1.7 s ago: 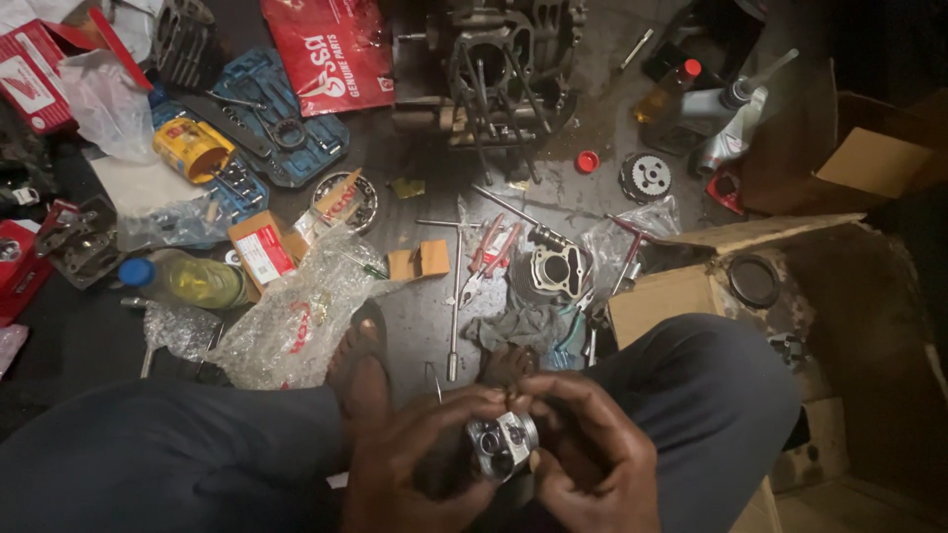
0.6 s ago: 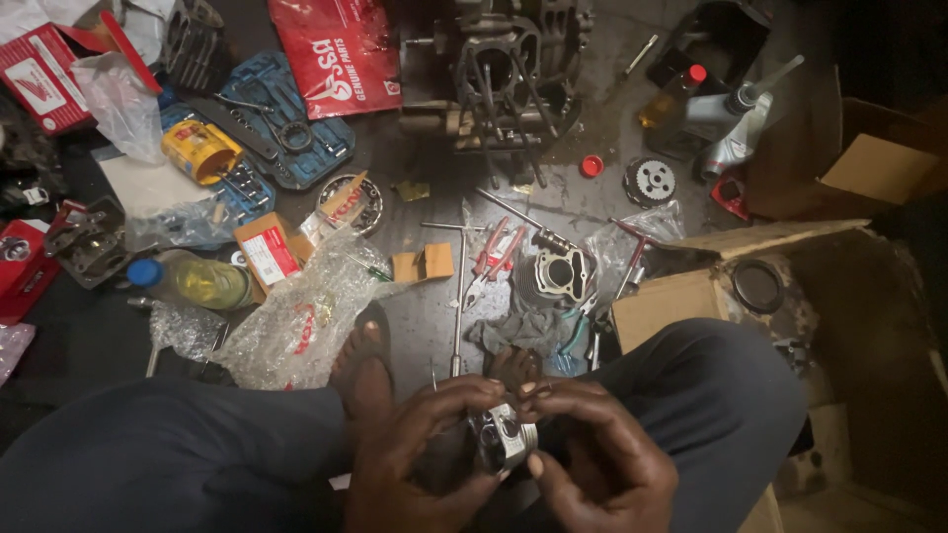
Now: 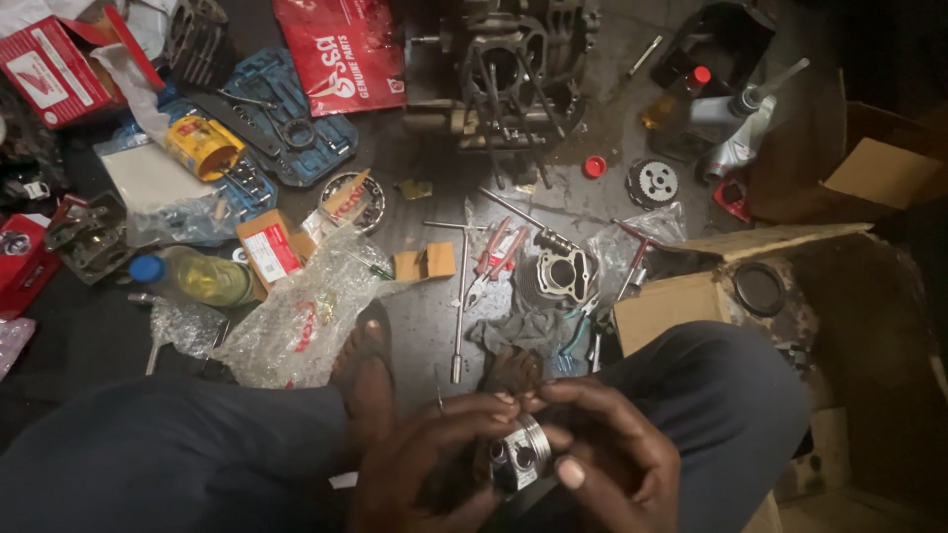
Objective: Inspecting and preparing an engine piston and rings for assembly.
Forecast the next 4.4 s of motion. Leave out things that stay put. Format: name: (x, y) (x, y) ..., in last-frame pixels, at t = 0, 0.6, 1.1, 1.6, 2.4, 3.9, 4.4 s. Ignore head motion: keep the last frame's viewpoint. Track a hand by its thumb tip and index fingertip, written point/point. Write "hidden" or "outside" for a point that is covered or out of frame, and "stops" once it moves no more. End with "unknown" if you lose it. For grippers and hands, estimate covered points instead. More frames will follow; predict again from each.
silver engine piston: (517, 455) (517, 467) (517, 473) (510, 469) (506, 455) (504, 420) (496, 419)
thin metal piston rings: (440, 403) (442, 409) (444, 422) (438, 414) (427, 400) hidden hidden
left hand: (497, 490)/(496, 427) (512, 506)/(495, 439) (517, 519)/(514, 453) (518, 474)/(503, 426) (519, 481)/(497, 420) (477, 434)/(466, 381) (493, 455)/(480, 384)
right hand: (567, 458)/(556, 393) (552, 465)/(540, 397) (546, 470)/(533, 405) (541, 467)/(534, 404) (549, 451)/(544, 394) (514, 459)/(542, 389) (510, 462)/(537, 391)

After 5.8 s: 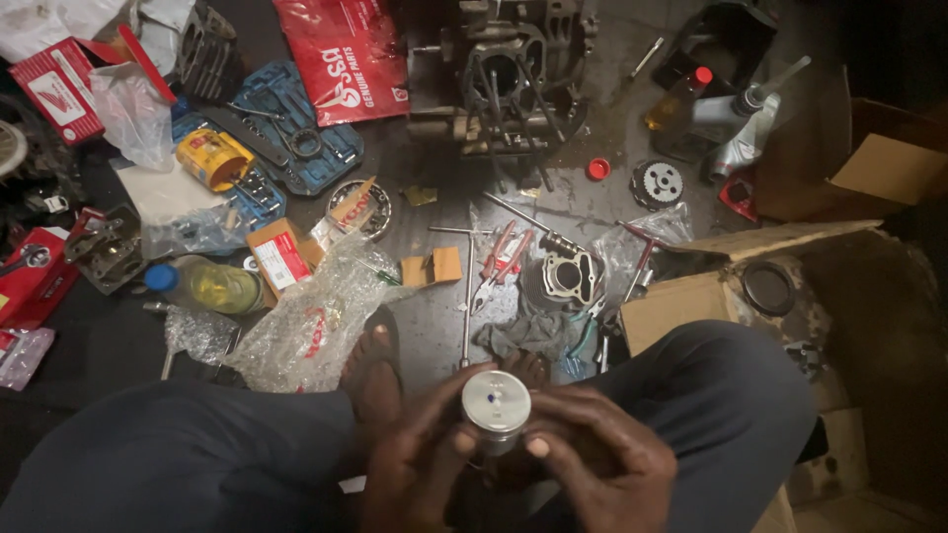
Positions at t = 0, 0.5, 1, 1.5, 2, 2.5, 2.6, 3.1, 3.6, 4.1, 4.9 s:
silver engine piston: (496, 410) (501, 414) (499, 419) (500, 422) (503, 426) (499, 430) (498, 431) (501, 437) (497, 446) (500, 456) (506, 454)
left hand: (467, 431)/(477, 372) (492, 448)/(488, 375) (494, 456)/(485, 379) (484, 448)/(491, 385) (475, 444)/(499, 390) (474, 447)/(512, 406) (484, 458)/(512, 402) (487, 462)/(516, 417) (465, 436)/(525, 436) (464, 434)/(532, 439) (469, 434)/(506, 383)
right hand: (532, 438)/(535, 399) (521, 448)/(528, 387) (519, 452)/(524, 394) (531, 442)/(533, 407) (541, 435)/(540, 417) (540, 431)/(549, 418) (534, 438)/(545, 425) (536, 449)/(545, 438) (521, 464)/(538, 461) (526, 479)/(549, 460) (532, 476)/(524, 409)

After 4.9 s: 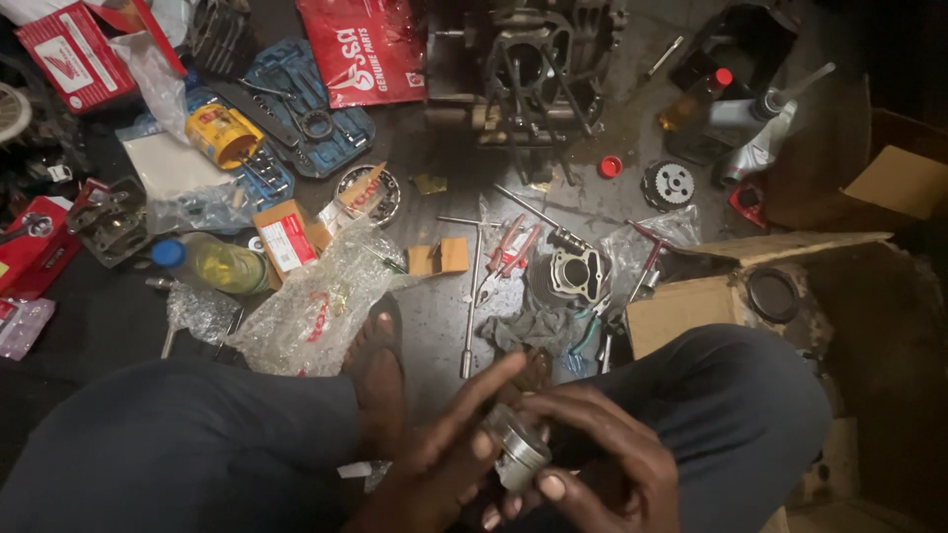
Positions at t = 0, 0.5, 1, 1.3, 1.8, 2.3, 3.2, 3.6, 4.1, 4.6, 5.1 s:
silver engine piston: (515, 449) (523, 450) (529, 435) (529, 435) (523, 442) stops
left hand: (481, 428)/(514, 377) (506, 446)/(519, 380) (497, 448)/(498, 397) (498, 459)/(505, 453) (504, 472)/(506, 461) (502, 471)/(503, 463) (508, 489)/(505, 460) (506, 489)/(495, 466) (510, 493)/(499, 473) (502, 486)/(490, 457) (530, 481)/(498, 452)
right hand: (543, 473)/(535, 405) (546, 482)/(531, 403) (533, 467)/(550, 384) (524, 474)/(556, 390) (508, 489)/(543, 404) (506, 490)/(538, 411) (512, 489)/(536, 407) (512, 491)/(532, 409) (517, 496)/(531, 407) (532, 486)/(522, 407) (549, 480)/(517, 403)

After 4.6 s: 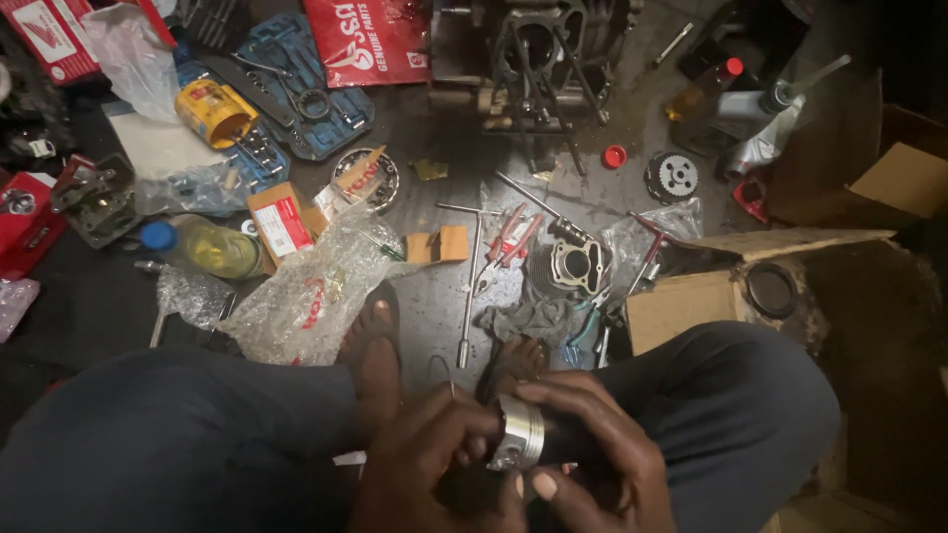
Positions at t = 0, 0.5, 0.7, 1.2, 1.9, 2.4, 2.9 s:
silver engine piston: (515, 434) (522, 436) (521, 437) (524, 449) (520, 431) (513, 422) (457, 378)
thin metal piston rings: (443, 382) (444, 391) (446, 391) (458, 394) (452, 386) (435, 366) hidden
left hand: (504, 476)/(492, 446) (535, 471)/(503, 442) (549, 481)/(506, 439) (528, 480)/(510, 457) (506, 473)/(492, 450) (524, 471)/(491, 388) (439, 406)/(468, 358)
right hand: (535, 476)/(527, 396) (551, 470)/(521, 392) (552, 473)/(520, 398) (563, 461)/(528, 406) (554, 454)/(525, 394) (556, 443)/(535, 387) (555, 406)/(559, 381)

